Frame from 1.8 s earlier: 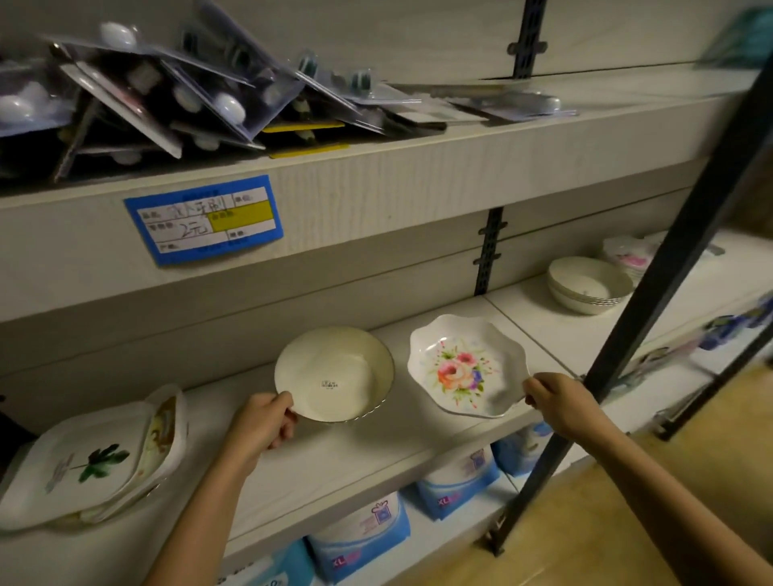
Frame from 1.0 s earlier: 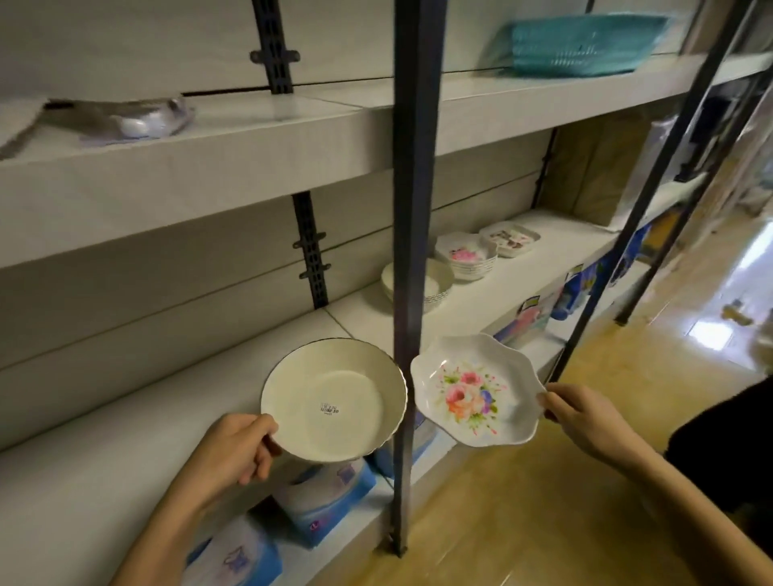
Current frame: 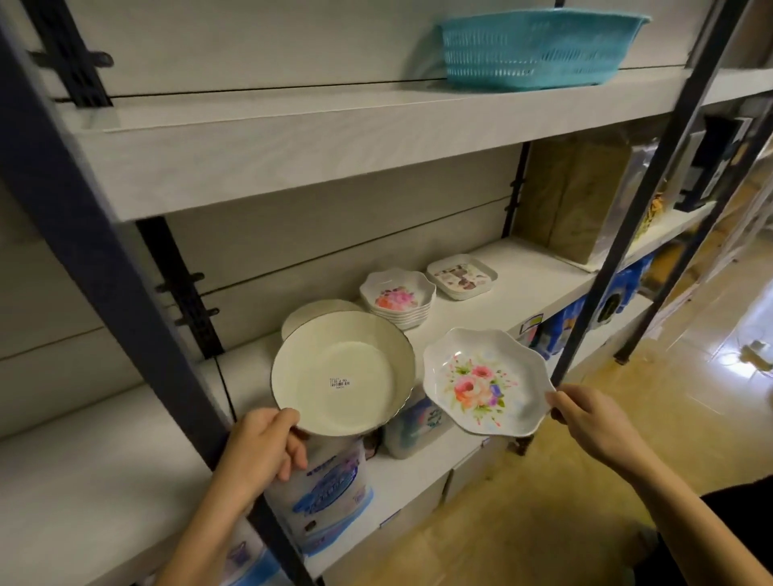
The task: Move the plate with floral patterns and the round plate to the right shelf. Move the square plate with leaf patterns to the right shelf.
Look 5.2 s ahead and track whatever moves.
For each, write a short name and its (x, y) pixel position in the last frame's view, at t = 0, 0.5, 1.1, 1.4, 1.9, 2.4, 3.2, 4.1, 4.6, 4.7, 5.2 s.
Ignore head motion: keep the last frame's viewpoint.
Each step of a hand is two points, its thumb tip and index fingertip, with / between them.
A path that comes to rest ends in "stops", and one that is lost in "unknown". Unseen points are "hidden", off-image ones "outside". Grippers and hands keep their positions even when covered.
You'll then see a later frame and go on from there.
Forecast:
round cream plate: (343, 373) (329, 331) (320, 322) stops
scalloped floral plate: (488, 382) (450, 306) (451, 278) (442, 272) (401, 280) stops
left hand: (294, 408)/(307, 435) (304, 352)/(321, 370) (311, 339)/(328, 350) (312, 330)/(313, 360) (339, 321)/(343, 339) (340, 324)/(343, 340) (281, 425)/(287, 449) outside unknown
right hand: (543, 390)/(540, 415) (491, 302)/(493, 322) (488, 271)/(494, 285) (477, 264)/(483, 277) (437, 269)/(438, 283) (430, 274)/(438, 291) (375, 329)/(374, 338) outside outside outside outside

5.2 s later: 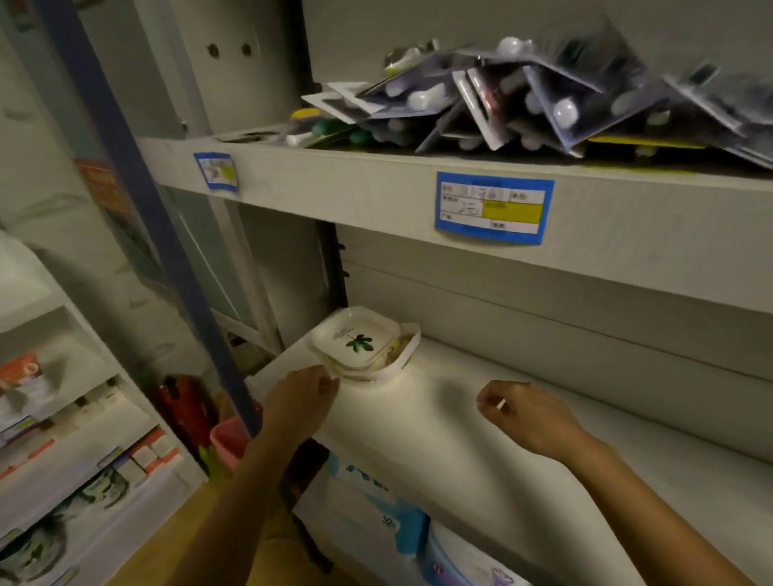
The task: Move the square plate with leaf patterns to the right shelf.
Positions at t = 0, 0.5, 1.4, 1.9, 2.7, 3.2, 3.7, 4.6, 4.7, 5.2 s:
square leaf-pattern plate: (356, 338) (356, 338) (320, 319) (299, 317) (370, 327) (561, 464) outside hidden hidden hidden
square plate with orange cartoon and Chinese characters: (391, 350) (391, 350) (385, 352) (385, 351) (504, 398) outside hidden hidden hidden hidden
left hand: (335, 370)/(329, 381) (313, 320)/(303, 329) (283, 318)/(272, 331) (263, 316)/(253, 331) (330, 318)/(319, 336) (484, 416)/(465, 442) outside unknown
right hand: (478, 397)/(473, 399) (409, 359)/(414, 362) (393, 339)/(404, 359) (393, 341)/(405, 342) (527, 412)/(527, 450) outside unknown

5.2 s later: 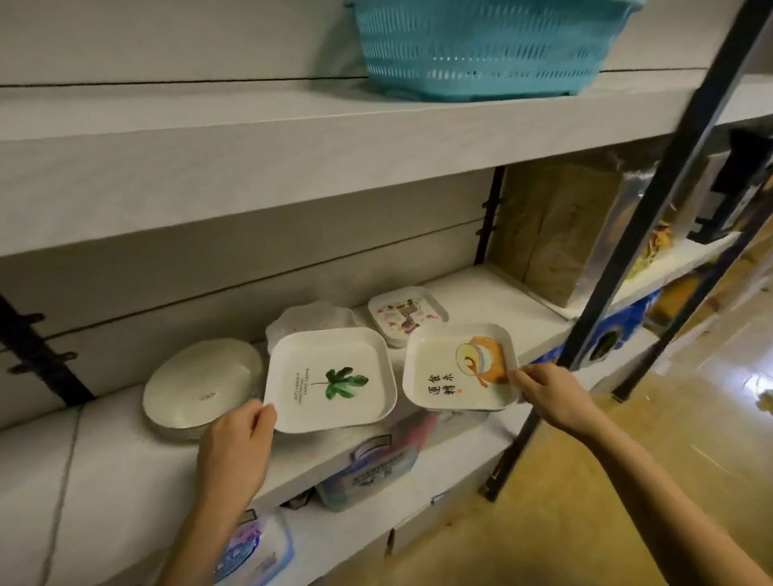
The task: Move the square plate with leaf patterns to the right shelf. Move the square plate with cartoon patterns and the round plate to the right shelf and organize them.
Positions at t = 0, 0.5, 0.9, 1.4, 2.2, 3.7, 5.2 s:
square leaf-pattern plate: (330, 379) (358, 338) (360, 308) (388, 288) (414, 297) (394, 311) (394, 311)
square plate with orange cartoon and Chinese characters: (460, 366) (445, 307) (414, 302) (421, 299) hidden hidden hidden
left hand: (267, 401)/(268, 432) (313, 373)/(321, 399) (316, 338)/(335, 358) (350, 312)/(367, 325) (386, 306)/(384, 325) outside unknown
right hand: (503, 367)/(507, 394) (477, 298)/(483, 314) (441, 290)/(442, 300) (444, 292)/(460, 304) (500, 276)/(503, 297) (278, 477)/(277, 482) outside

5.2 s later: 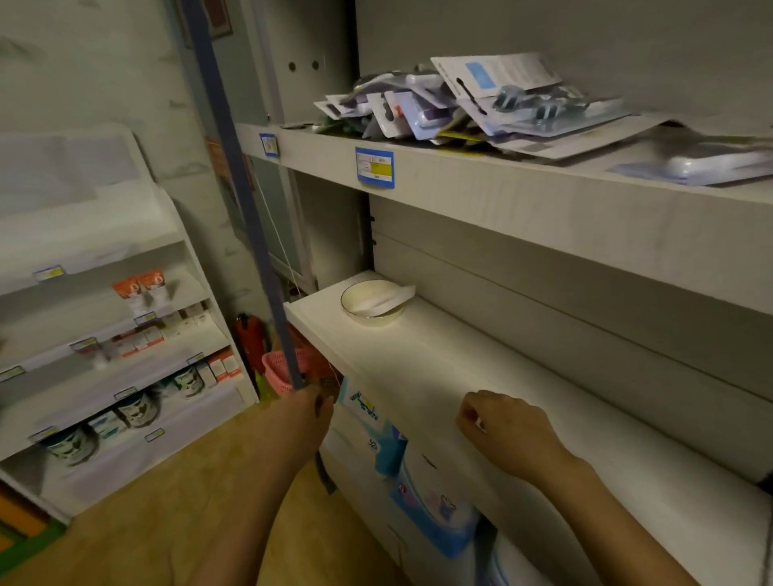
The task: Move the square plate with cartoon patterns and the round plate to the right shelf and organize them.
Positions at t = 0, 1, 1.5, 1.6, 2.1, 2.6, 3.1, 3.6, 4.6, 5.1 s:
square Happy Easter owl plate: (389, 300) (376, 296) (384, 297) (395, 299) (440, 335) (485, 389) outside outside hidden hidden
round cream plate: (372, 304) (372, 304) (372, 304) (372, 304) (378, 302) (412, 321) (483, 430) outside outside outside
left hand: (329, 386)/(326, 407) (311, 288)/(303, 295) (319, 290)/(307, 299) (327, 291)/(321, 305) (350, 309)/(347, 318) (371, 306)/(366, 321) (430, 388)/(414, 410) outside outside outside
right hand: (458, 402)/(460, 411) (381, 288)/(395, 307) (394, 295)/(403, 311) (403, 300)/(410, 317) (448, 347)/(441, 366) (498, 423)/(473, 439) outside unknown

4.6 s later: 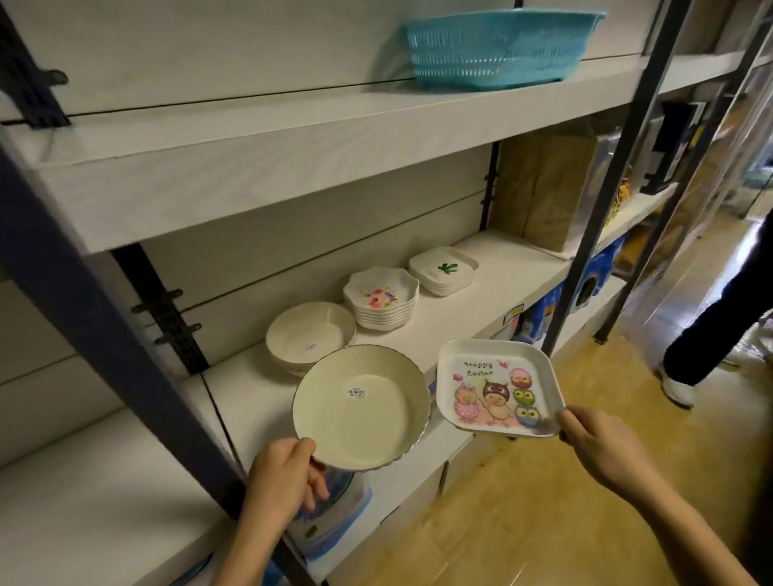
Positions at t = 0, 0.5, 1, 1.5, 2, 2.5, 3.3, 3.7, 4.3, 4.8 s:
square Happy Easter owl plate: (499, 388) (470, 319) (465, 305) (442, 287) (424, 275) (441, 254) (442, 263) (443, 257) stops
round cream plate: (361, 407) (329, 349) (316, 330) (309, 325) (313, 328) (313, 328) (313, 328) (313, 328) (313, 328) (314, 335)
stack of round cream plates: (304, 364) (304, 364) (304, 364) (304, 364) (304, 364) (304, 364) (304, 364) (304, 364) (304, 364) (328, 378)
left hand: (308, 436)/(324, 460) (308, 382)/(331, 393) (304, 361)/(326, 366) (298, 349)/(321, 358) (301, 328)/(314, 349) (337, 294)/(339, 316) (372, 300)/(385, 316) (360, 320)/(373, 329) (281, 349)/(264, 369) (281, 361)/(292, 359)
right hand: (555, 412)/(555, 443) (516, 316)/(523, 335) (508, 298)/(510, 317) (484, 284)/(491, 298) (463, 272)/(467, 286) (475, 248)/(475, 261) (471, 254)/(479, 262) (463, 244)/(465, 258) (382, 310)/(380, 324) (342, 329)/(341, 321)

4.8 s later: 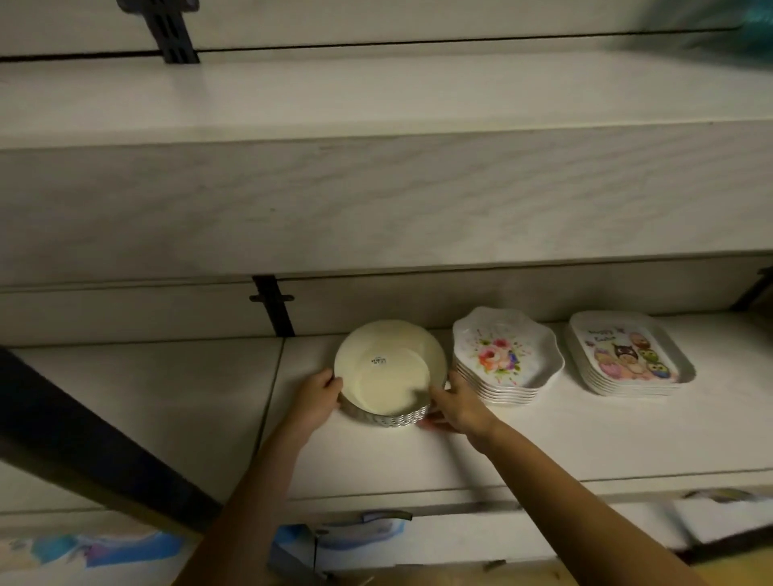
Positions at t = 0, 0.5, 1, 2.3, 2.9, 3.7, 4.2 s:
scalloped floral plate: (506, 348) (506, 348) (506, 348) (515, 337) (728, 339) outside outside
round cream plate: (390, 367) (382, 410) (382, 414) (364, 411) stops
stack of round cream plates: (390, 416) (384, 466) (384, 471) hidden (355, 451) stops
stack of scalloped floral plates: (505, 391) (505, 391) (505, 391) (516, 386) (731, 393) outside outside
left hand: (338, 383)/(350, 385) (325, 423)/(329, 444) (363, 385)/(357, 354) (472, 348)/(466, 332) (682, 339)/(693, 340) (755, 383)/(735, 381) (604, 342)/(592, 343)
right hand: (419, 385)/(428, 368) (415, 431)/(427, 414) (495, 414)/(493, 409) (572, 346)/(558, 342) outside/(767, 346) outside (763, 322)/(742, 322)

